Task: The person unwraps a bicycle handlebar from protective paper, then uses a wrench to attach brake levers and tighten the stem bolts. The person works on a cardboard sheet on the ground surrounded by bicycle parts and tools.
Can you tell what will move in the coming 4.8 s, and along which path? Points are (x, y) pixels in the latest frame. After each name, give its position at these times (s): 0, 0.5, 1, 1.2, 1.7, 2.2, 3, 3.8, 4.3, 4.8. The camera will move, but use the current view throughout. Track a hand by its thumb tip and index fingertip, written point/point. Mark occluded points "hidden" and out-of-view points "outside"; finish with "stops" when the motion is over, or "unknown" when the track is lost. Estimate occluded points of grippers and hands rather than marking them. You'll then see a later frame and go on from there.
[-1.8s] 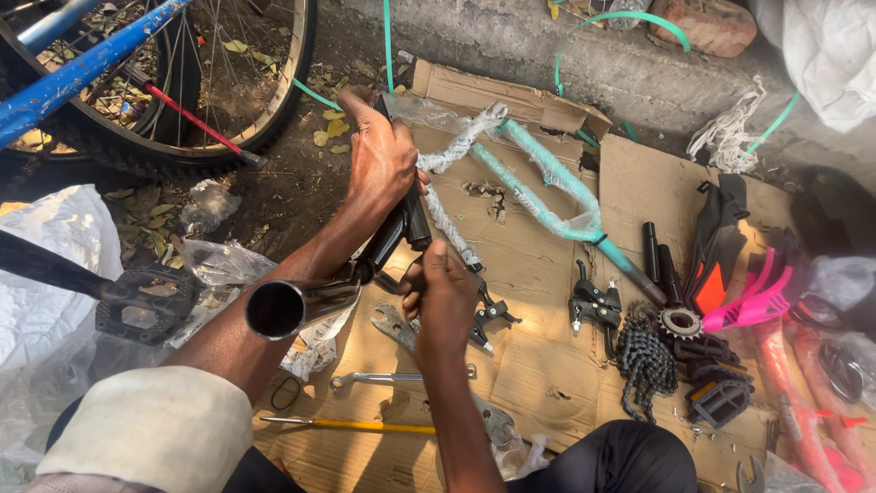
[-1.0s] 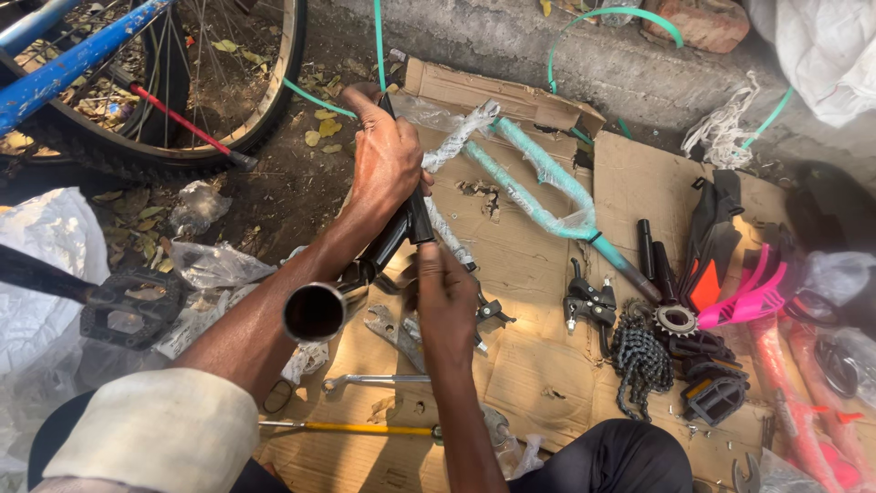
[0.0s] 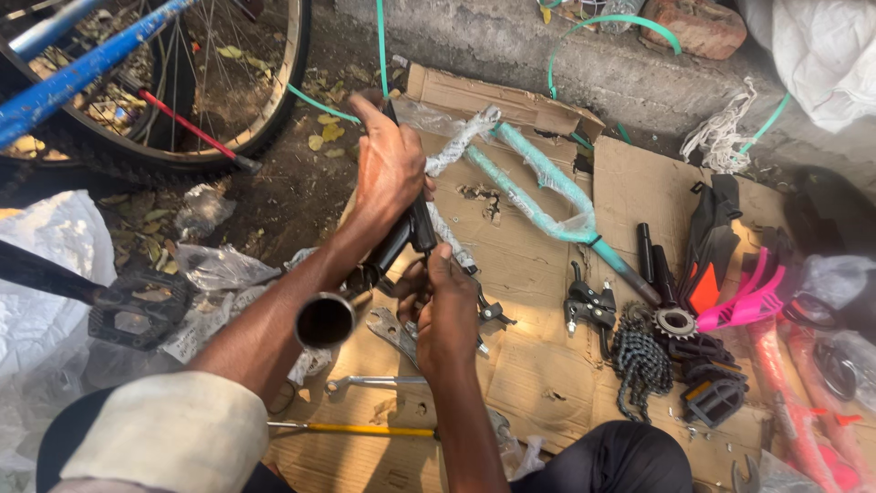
left hand: (404, 126)/(371, 99) (410, 120)/(378, 108) (409, 118)/(375, 106) (410, 128)/(379, 99) (411, 125)/(369, 110) (417, 128)/(385, 120) (433, 143)/(403, 109) (421, 141)/(394, 88) (417, 141)/(378, 89) (418, 142)/(373, 88)

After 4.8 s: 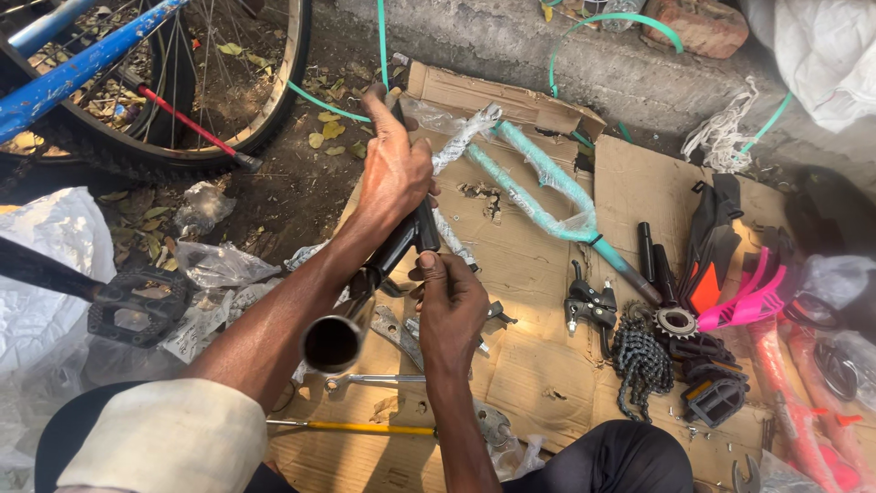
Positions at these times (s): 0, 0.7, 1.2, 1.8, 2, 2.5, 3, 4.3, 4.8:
left hand: (419, 140)/(374, 85) (427, 138)/(391, 84) (428, 145)/(396, 101) (416, 146)/(386, 88) (416, 145)/(393, 85) (423, 136)/(391, 80) (426, 140)/(390, 86) (439, 148)/(406, 100) (420, 141)/(388, 74)
right hand: (427, 254)/(419, 266) (445, 252)/(423, 272) (427, 256)/(424, 261) (420, 263)/(433, 264) (426, 263)/(428, 274) (437, 253)/(429, 273) (445, 247)/(417, 272) (429, 261)/(432, 268) (428, 267)/(440, 264)

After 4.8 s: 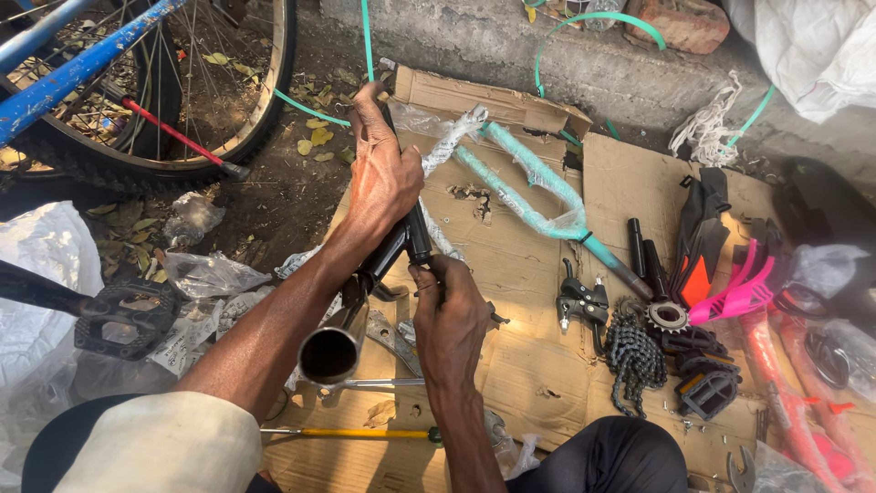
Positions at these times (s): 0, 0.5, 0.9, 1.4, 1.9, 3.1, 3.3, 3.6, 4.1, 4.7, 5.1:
black handlebar with stem: (379, 260) (382, 260) (388, 262) (397, 257) (476, 213) (545, 177) (516, 183) (518, 192) stops
paper-wrapped handlebar: (428, 163) (428, 163) (428, 163) (428, 163) (428, 163) (428, 163) (428, 163) (361, 152) (107, 43) (349, 207) (356, 206)
crumpled printed paper wrapping: (194, 329) (194, 329) (194, 329) (194, 329) (194, 329) (234, 332) (232, 343) (221, 364) (204, 331) stops
crumpled clear plastic bag: (211, 274) (211, 274) (211, 274) (211, 274) (211, 274) (211, 274) (211, 274) (211, 283) (173, 264) stops
left hand: (406, 145)/(371, 79) (411, 142)/(373, 82) (411, 142)/(379, 88) (420, 138)/(373, 102) (450, 212)/(447, 213) (315, 280)/(316, 258) (315, 277)/(312, 268) (298, 326)/(291, 287) (324, 259)/(302, 230) (367, 183)/(378, 158) (372, 194)/(382, 169)
right hand: (418, 269)/(429, 266) (428, 265)/(433, 260) (433, 268)/(424, 279) (411, 287)/(442, 254) (482, 215)/(495, 196) (535, 235)/(551, 236) (516, 241)/(550, 214) (440, 253)/(456, 232) (480, 215)/(487, 222) (439, 316)/(470, 278) (472, 228)/(495, 184)

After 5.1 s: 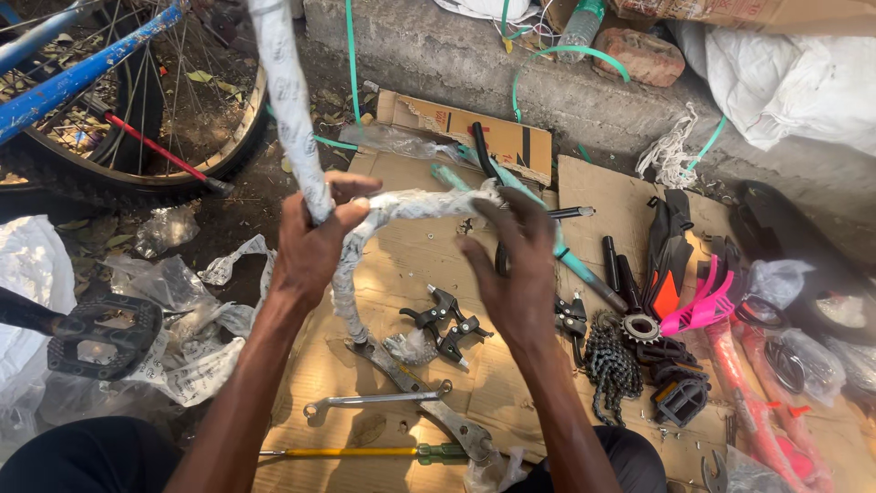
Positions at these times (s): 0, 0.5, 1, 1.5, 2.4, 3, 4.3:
paper-wrapped handlebar: (359, 219) (367, 224) (369, 211) (362, 200) (335, 231) (343, 231) (355, 206)
torn scrap of wrapping: hidden hidden hidden hidden (360, 349) (480, 194) hidden
left hand: (362, 210)/(371, 186) (373, 166)/(374, 195) (353, 142)/(351, 157) (354, 122)/(351, 149) (331, 145)/(331, 173) (352, 155)/(350, 188) (356, 145)/(340, 196)
right hand: (459, 243)/(482, 201) (438, 214)/(438, 215) (412, 245)/(417, 237) (424, 316)/(435, 280) (356, 318)/(355, 315) (481, 129)/(475, 108) (383, 236)/(380, 227)

